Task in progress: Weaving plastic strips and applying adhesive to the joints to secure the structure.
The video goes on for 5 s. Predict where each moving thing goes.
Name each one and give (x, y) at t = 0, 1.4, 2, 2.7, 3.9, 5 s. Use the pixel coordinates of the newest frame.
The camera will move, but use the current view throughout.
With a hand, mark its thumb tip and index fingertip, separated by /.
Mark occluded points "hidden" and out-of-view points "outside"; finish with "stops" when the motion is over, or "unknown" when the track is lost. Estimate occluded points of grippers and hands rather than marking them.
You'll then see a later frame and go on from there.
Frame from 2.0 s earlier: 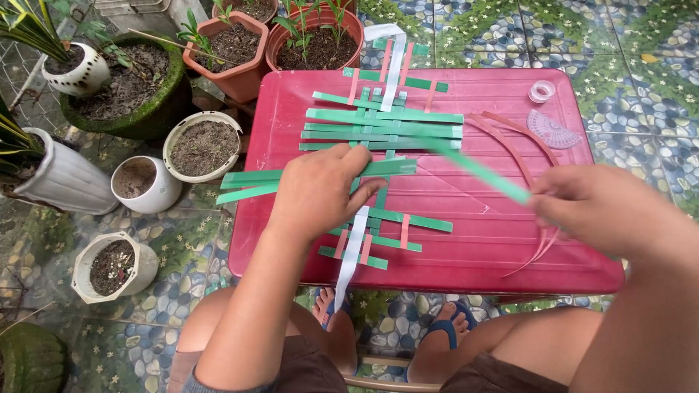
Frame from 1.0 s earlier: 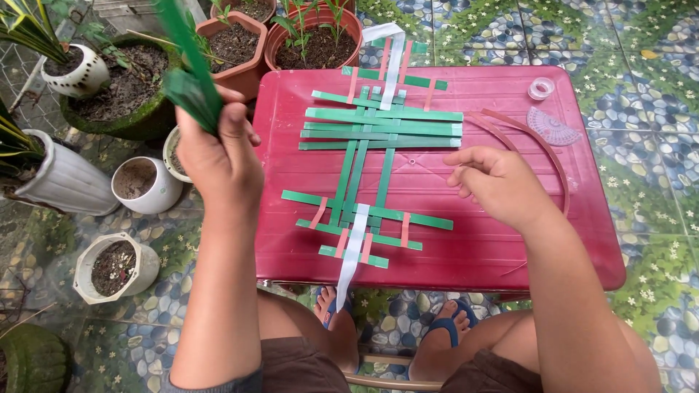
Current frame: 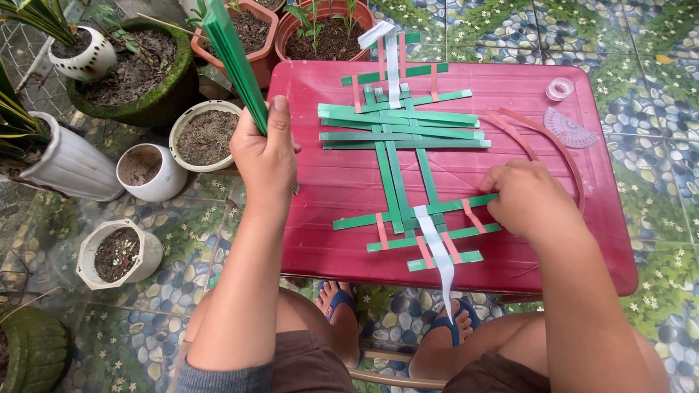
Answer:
bundle of green plastic strips: (247, 87) (305, 167) (293, 155) (268, 100) (259, 116) (388, 166)
green plastic strip: hidden (407, 150) (407, 150) (407, 150) (407, 155) (484, 159)
left hand: (277, 101)/(282, 119) (318, 178)/(300, 164) (291, 175)/(283, 169) (290, 124)/(290, 109) (278, 101)/(277, 99) (425, 203)/(400, 148)
right hand: (507, 202)/(483, 190) (475, 221)/(463, 207) (475, 221)/(465, 207) (475, 222)/(465, 208) (483, 164)/(489, 164) (562, 155)/(552, 147)

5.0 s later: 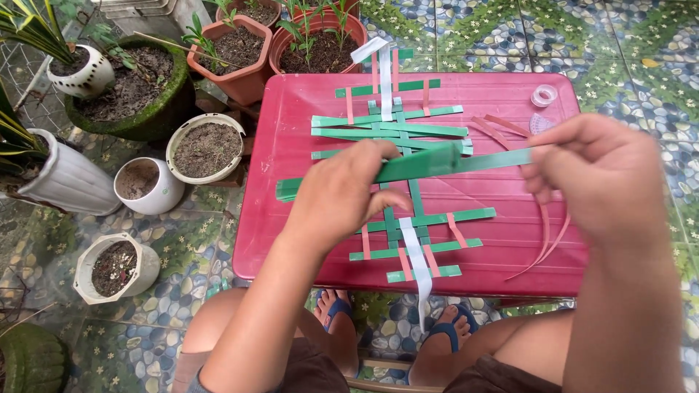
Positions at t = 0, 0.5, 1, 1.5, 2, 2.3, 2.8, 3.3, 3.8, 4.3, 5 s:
bundle of green plastic strips: (377, 172) (323, 107) (292, 105) (303, 107) (374, 143) (404, 171) (358, 123) (344, 119) (350, 118) (348, 121) (394, 176)
green plastic strip: (395, 141) (398, 142) (395, 142) (409, 145) (475, 138) (440, 163) hidden hidden hidden hidden hidden
green plastic strip: (391, 150) (391, 150) (391, 150) (391, 150) (391, 150) (391, 150) (394, 152) (412, 163) (419, 166) (449, 175) (423, 170)
left hand: (413, 207)/(388, 154) (338, 136)/(332, 134) (304, 124)/(309, 116) (315, 130)/(316, 128) (371, 156)/(371, 138) (368, 186)/(395, 154) (358, 152)/(352, 133) (341, 143)/(342, 129) (345, 144)/(346, 135) (343, 146)/(344, 133) (375, 178)/(398, 156)
right hand: (543, 158)/(532, 151) (480, 154)/(481, 139) (473, 160)/(477, 154) (481, 166)/(488, 171) (549, 120)/(554, 115) (451, 174)/(442, 170) (462, 165)/(459, 142) (481, 189)/(481, 187) (492, 199)/(493, 193) (535, 198)/(521, 197) (482, 156)/(478, 134)

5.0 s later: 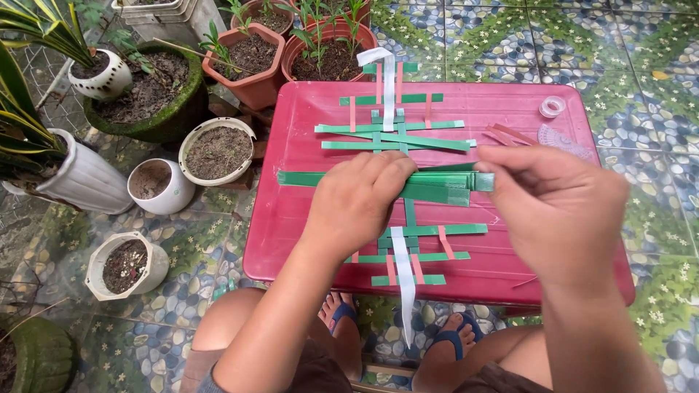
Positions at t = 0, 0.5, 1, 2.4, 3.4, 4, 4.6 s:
bundle of green plastic strips: (406, 183) (410, 183) (345, 128) (354, 137) (260, 131) (390, 175) (286, 119)
green plastic strip: (395, 138) (395, 138) (399, 138) (335, 154) hidden hidden hidden
green plastic strip: (393, 145) (393, 145) (393, 145) (397, 147) (484, 162) (440, 178) hidden
left hand: (386, 185)/(410, 164) (387, 190)/(413, 164) (343, 148)/(345, 144) (330, 154)/(341, 140) (286, 121)/(276, 121) (406, 189)/(385, 161) (317, 118)/(306, 126)
right hand: (494, 165)/(490, 144) (476, 170)/(469, 152) (460, 160)/(463, 135) (463, 154)/(453, 141) (561, 179)/(561, 185) (460, 180)/(451, 159) (437, 178)/(431, 152)

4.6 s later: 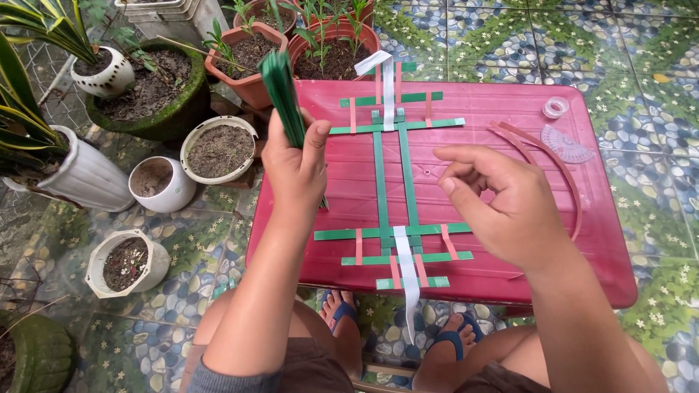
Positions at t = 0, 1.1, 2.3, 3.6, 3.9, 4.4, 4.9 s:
bundle of green plastic strips: (293, 120) (322, 143) (368, 142) (415, 185) (418, 185) (418, 187) (411, 183)
left hand: (324, 120)/(312, 128) (346, 135)/(376, 180) (393, 169)/(399, 155) (435, 192)/(431, 193) (441, 194)/(434, 196) (437, 193)/(429, 200) (422, 183)/(423, 197)
right hand: (444, 181)/(438, 156) (393, 227)/(397, 195) (395, 218)/(416, 230) (447, 160)/(435, 157) (453, 167)/(450, 176) (466, 168)/(466, 162) (481, 160)/(473, 159)

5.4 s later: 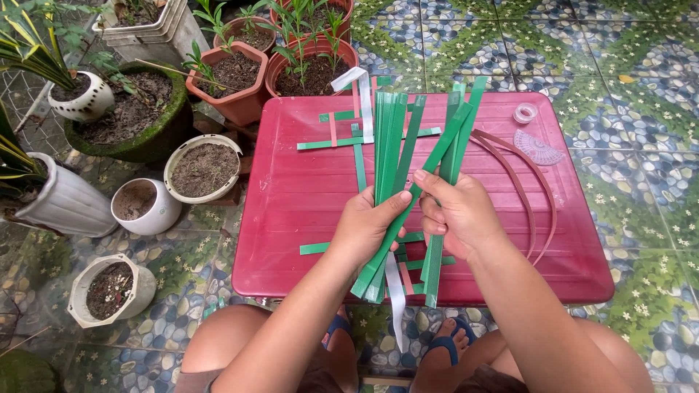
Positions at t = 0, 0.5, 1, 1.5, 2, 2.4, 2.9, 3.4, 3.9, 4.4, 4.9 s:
bundle of green plastic strips: (387, 191) (394, 194) (394, 194) (393, 197) (397, 201) (390, 198) (396, 200) (467, 194) (469, 195) (456, 194) (471, 191)
left hand: (412, 193)/(400, 202) (408, 193)/(405, 207) (410, 195)/(414, 206) (402, 198)/(410, 207) (411, 197)/(419, 211) (410, 195)/(413, 208) (413, 203)/(421, 213) (406, 198)/(419, 211) (407, 204)/(420, 217) (421, 200)/(420, 216) (410, 195)/(419, 210)
right hand: (414, 171)/(423, 179) (421, 163)/(420, 176) (448, 164)/(440, 156) (462, 151)/(459, 162) (442, 159)/(439, 170) (456, 160)/(447, 151) (464, 158)/(458, 157) (467, 152)/(463, 158) (454, 154)/(451, 164) (423, 168)/(431, 175) (464, 146)/(449, 155)

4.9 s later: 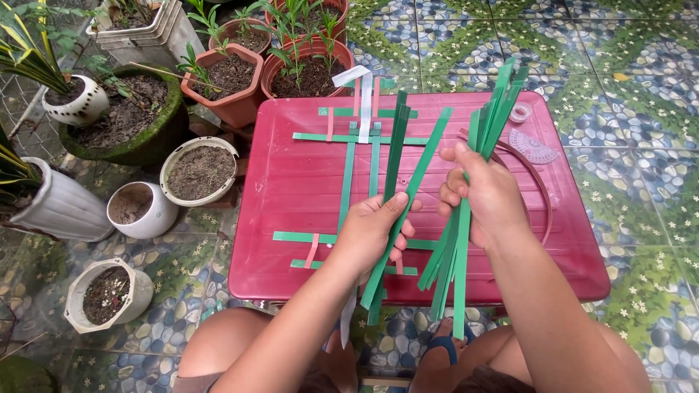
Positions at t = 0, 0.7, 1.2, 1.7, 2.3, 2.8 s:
bundle of green plastic strips: (467, 191) (468, 192) (480, 192) (497, 166) (555, 145) (487, 138)
left hand: (406, 196)/(415, 210) (422, 208)/(423, 219) (412, 207)/(426, 217) (469, 252)/(467, 234) (426, 213)/(427, 181) (432, 198)/(421, 154)
right hand: (459, 146)/(444, 155) (442, 153)/(449, 172) (470, 145)/(455, 151) (474, 146)/(470, 168) (491, 139)/(503, 166) (444, 156)/(451, 190)

